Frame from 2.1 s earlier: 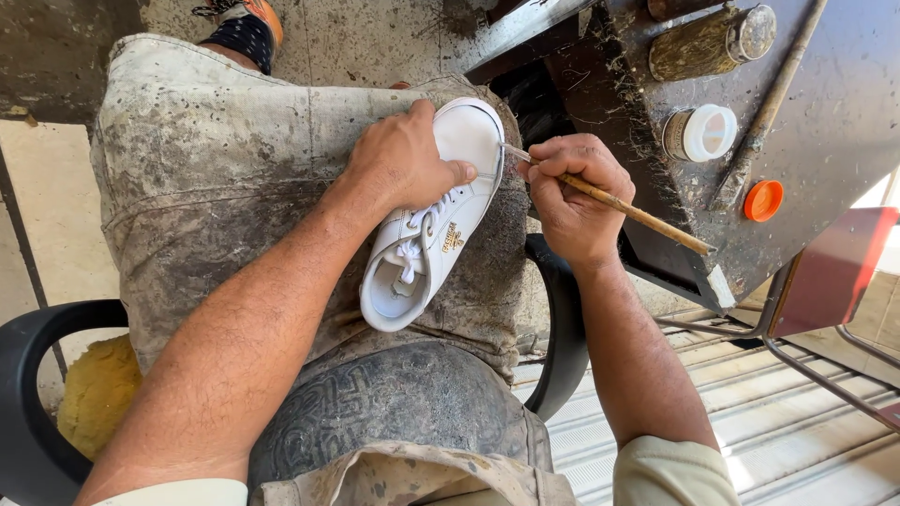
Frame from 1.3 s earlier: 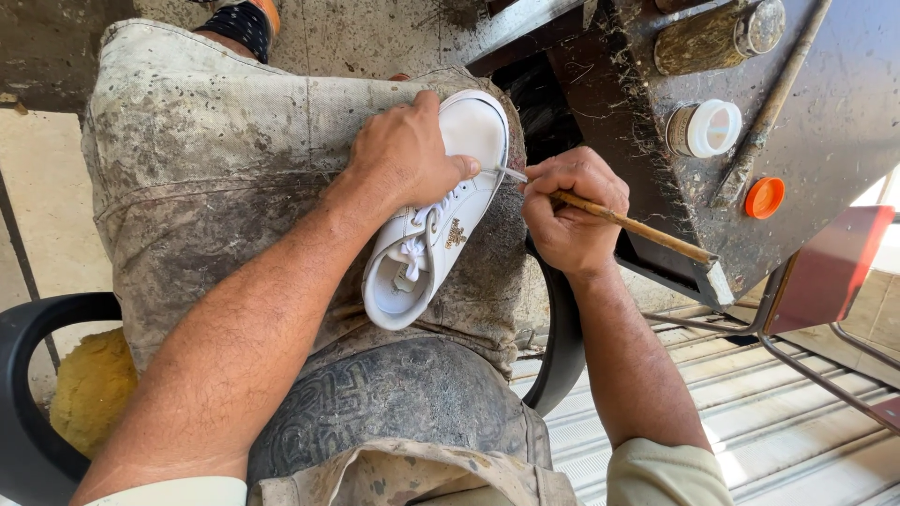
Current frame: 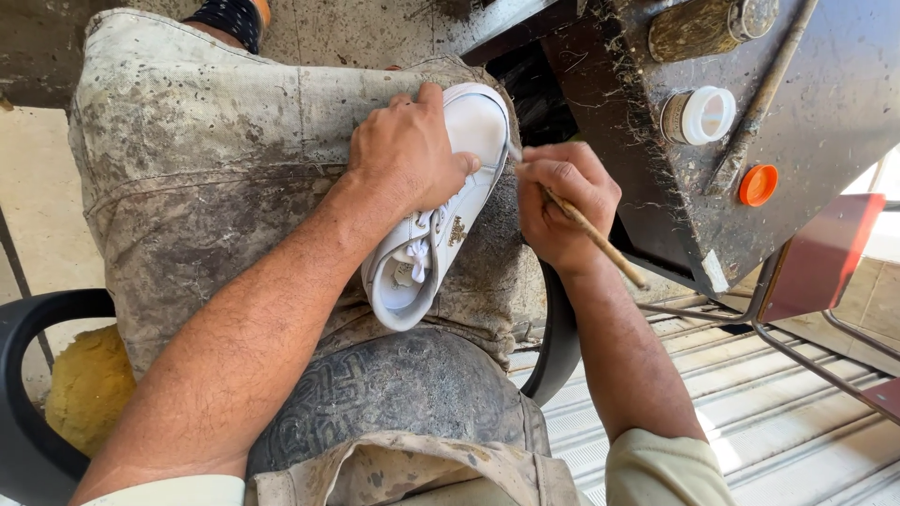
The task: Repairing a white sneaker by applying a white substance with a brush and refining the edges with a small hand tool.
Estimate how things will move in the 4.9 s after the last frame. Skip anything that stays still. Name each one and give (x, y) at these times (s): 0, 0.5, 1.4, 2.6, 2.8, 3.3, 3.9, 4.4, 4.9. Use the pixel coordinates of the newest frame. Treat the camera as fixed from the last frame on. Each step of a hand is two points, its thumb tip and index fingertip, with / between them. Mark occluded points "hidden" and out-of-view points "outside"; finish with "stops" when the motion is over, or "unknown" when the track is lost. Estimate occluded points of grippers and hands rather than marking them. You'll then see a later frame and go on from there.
white sneaker: (440, 211) (441, 214) (442, 222) (434, 216) (434, 214) (435, 215) (439, 218) (420, 267) (412, 287)
thin wooden brush: (579, 219) (585, 194) (586, 189) (615, 198) (609, 205) (613, 203) (588, 196) (582, 180) (554, 200)
left hand: (480, 161)/(427, 108) (475, 168)/(430, 118) (476, 153)/(437, 117) (466, 160)/(425, 107) (467, 159)/(426, 106) (465, 161)/(427, 118) (477, 165)/(431, 110) (461, 251)/(450, 94) (460, 242)/(442, 155)
right hand: (526, 160)/(520, 174) (525, 133)/(520, 149) (518, 127)/(514, 151) (526, 168)/(538, 178) (530, 169)/(542, 178) (525, 184)/(538, 197) (524, 137)/(519, 153) (509, 211)/(501, 155) (482, 223)/(483, 171)

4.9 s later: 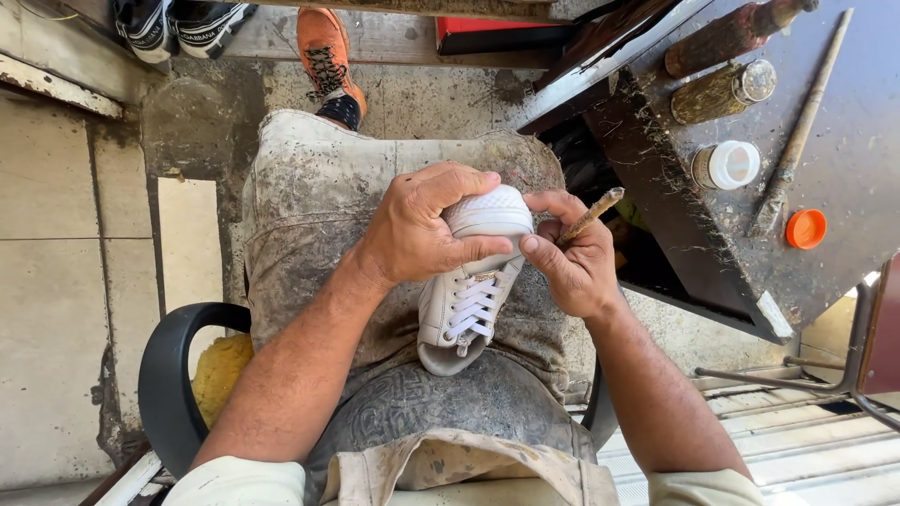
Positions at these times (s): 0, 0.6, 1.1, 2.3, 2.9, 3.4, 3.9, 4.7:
white sneaker: (472, 281) (472, 275) (476, 279) (465, 210) (465, 220) (464, 228) (462, 251) (493, 260)
thin wooden brush: (584, 221) (573, 226) (555, 221) (816, 174) (815, 197) stops
worn wooden tool drawer: (685, 194) (685, 194) (685, 194) (685, 194) (663, 211) (648, 223) stops
left hand: (508, 244)/(496, 182) (513, 239)/(504, 173) (512, 221)/(506, 184) (459, 201)/(445, 159) unknown
right hand: (526, 235)/(526, 198) (512, 223)/(509, 178) (514, 210)/(513, 181) (870, 219)/(895, 199) (659, 254)/(670, 253) (613, 300)/(621, 289) (599, 345)/(587, 330) (714, 328)/(706, 333)

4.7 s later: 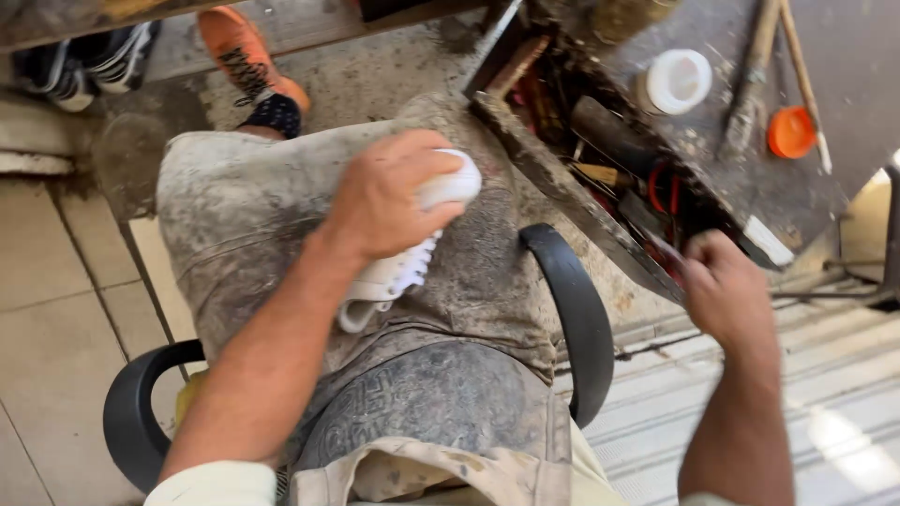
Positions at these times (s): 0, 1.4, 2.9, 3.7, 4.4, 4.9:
white sneaker: (408, 253) (395, 270) (399, 256) (385, 241) (381, 255) (381, 253)
small knife with reddish handle: (667, 250) (479, 210) (466, 190) (490, 195) (442, 190) (428, 186)
left hand: (459, 203)/(459, 163) (456, 209)/(466, 150) (463, 196)/(458, 150) (411, 173)/(386, 124) (406, 184)/(386, 146) (396, 178)/(382, 153)
right hand: (696, 269)/(688, 276) (516, 258)/(498, 229) (511, 220)/(491, 202) (508, 223)/(506, 185) (473, 225)/(458, 200) (457, 216)/(444, 191)

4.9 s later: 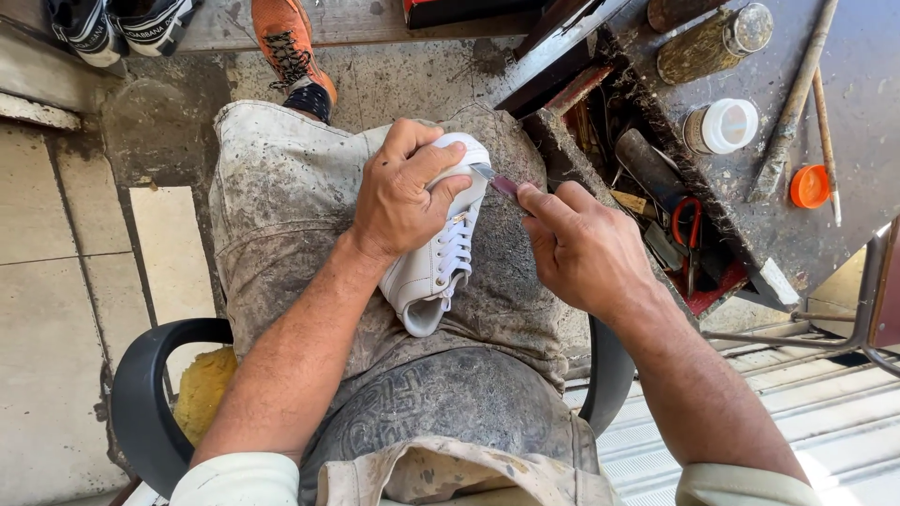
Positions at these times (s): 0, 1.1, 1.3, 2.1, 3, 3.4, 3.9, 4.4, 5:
white sneaker: (443, 246) (426, 248) (423, 244) (389, 242) (404, 258) (430, 255) (434, 261) (435, 262) (443, 258)
small knife with reddish handle: (506, 187) (478, 173) (477, 174) (460, 182) (482, 194) (517, 179) (509, 178) (501, 172) (534, 159)
left hand: (470, 176)/(461, 150) (451, 168)/(440, 151) (439, 171)/(425, 152) (395, 168)/(381, 137) (438, 173)/(427, 152) (457, 185)/(446, 170) (463, 189)/(444, 174) (458, 180)/(447, 181) (461, 177)/(456, 176)
right hand: (531, 219)/(520, 194) (505, 206)/(493, 183) (507, 202)/(488, 173) (392, 171)/(433, 181) (422, 175)/(460, 189) (459, 175)/(496, 182) (455, 178)/(494, 184) (449, 176)/(489, 183) (463, 173)/(504, 171)

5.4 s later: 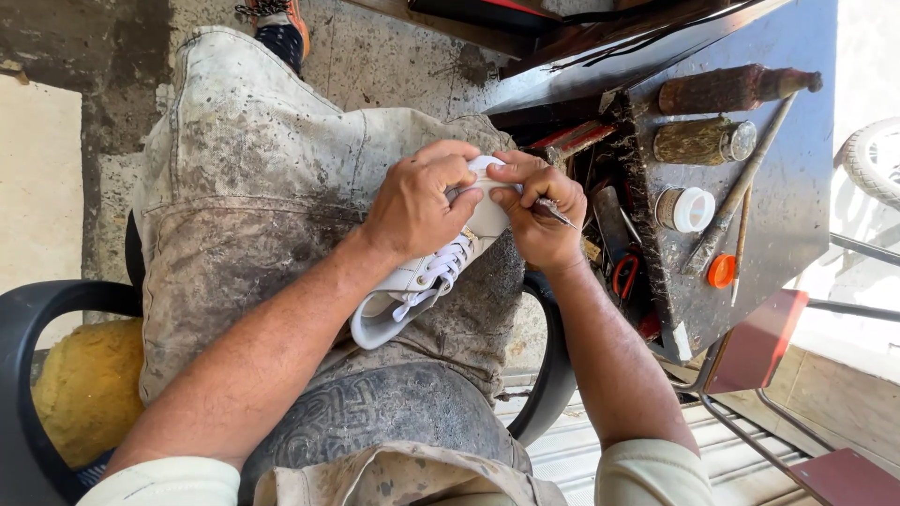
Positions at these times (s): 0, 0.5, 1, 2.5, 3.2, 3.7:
white sneaker: (439, 264) (437, 262) (444, 316) (435, 428) (430, 466) (434, 455)
small knife with reddish handle: (551, 211) (563, 197) (613, 349) (598, 380) (606, 386) (605, 399)
left hand: (476, 191)/(469, 188) (489, 192)/(472, 179) (469, 243)/(437, 236) (479, 290)/(477, 258) (485, 367)/(476, 308) (476, 337)/(473, 318)
right hand: (488, 189)/(524, 208) (491, 187)/(531, 205) (515, 309)/(556, 334) (485, 342)/(544, 365) (481, 346)/(546, 358) (503, 347)/(550, 364)

